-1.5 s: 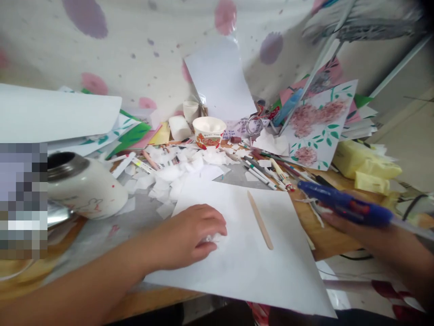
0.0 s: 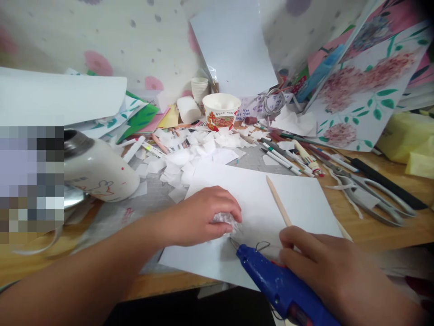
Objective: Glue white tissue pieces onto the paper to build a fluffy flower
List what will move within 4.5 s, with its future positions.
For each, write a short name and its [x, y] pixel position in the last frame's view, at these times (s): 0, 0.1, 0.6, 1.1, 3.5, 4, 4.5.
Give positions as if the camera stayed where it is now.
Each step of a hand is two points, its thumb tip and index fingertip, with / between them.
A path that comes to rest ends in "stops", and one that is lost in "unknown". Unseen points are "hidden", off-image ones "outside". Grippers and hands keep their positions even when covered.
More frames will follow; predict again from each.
blue hot glue gun: [282, 287] [281, 287] [278, 286] [282, 283] outside outside outside
left hand: [232, 226]/[240, 227] [232, 226]/[240, 226] [231, 227]/[240, 226] [231, 228]/[239, 226] [194, 161]/[193, 162] [188, 163]/[192, 161] [179, 162]/[186, 155]
right hand: [289, 254]/[288, 269] [287, 255]/[296, 277] [282, 251]/[294, 277] [288, 255]/[291, 272] [419, 164]/[422, 163] unknown

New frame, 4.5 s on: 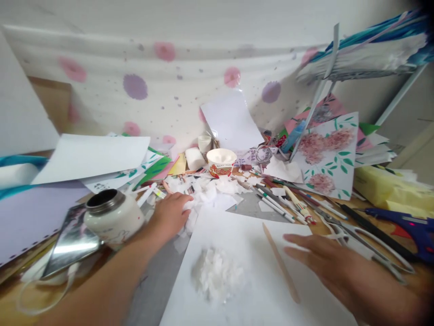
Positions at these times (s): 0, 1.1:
left hand: [186, 208]/[193, 201] [202, 211]/[200, 214]

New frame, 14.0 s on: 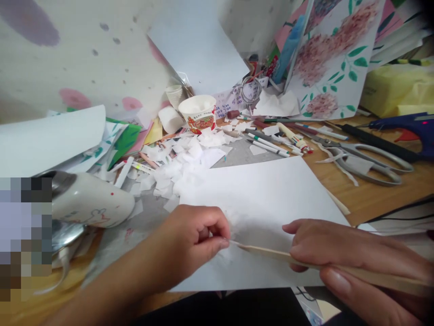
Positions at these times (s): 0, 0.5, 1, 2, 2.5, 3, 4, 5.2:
pointed wooden stick: hidden [322, 281] [312, 280] [319, 252] [240, 301] [320, 273] [319, 291] [343, 270]
left hand: [223, 241]/[224, 248] [232, 242]/[230, 250] [231, 244]/[229, 254] [217, 212]/[220, 212] [199, 215]/[189, 218] [186, 252]/[187, 260] [189, 248]/[191, 256] [228, 239]/[226, 242]

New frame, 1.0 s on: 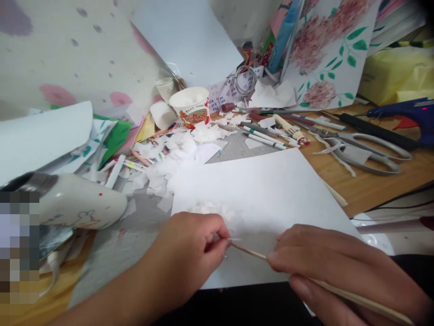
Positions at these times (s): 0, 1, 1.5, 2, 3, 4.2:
pointed wooden stick: [309, 278] [316, 247] [232, 304] [317, 270] [315, 289] [341, 266]
left hand: [226, 241]/[225, 251] [211, 209]/[214, 208] [193, 213]/[182, 217] [180, 251]/[182, 259] [182, 247]/[184, 256] [223, 236]/[221, 239]
right hand: [294, 274]/[275, 269] [310, 255]/[294, 231] outside/[230, 321] [307, 267]/[281, 255] [303, 275]/[286, 282] [315, 263]/[298, 257]

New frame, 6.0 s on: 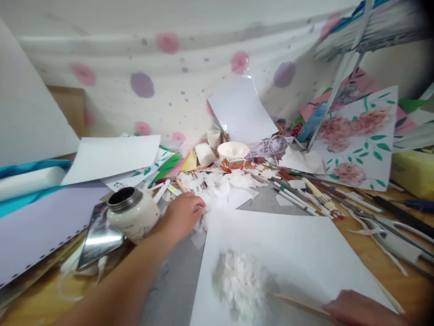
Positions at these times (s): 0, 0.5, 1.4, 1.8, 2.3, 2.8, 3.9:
left hand: [200, 207]/[203, 208] [207, 207]/[205, 209] [248, 320]/outside [247, 323]/outside [247, 311]/[242, 323] [244, 305]/[243, 318] [246, 266]/[252, 252]

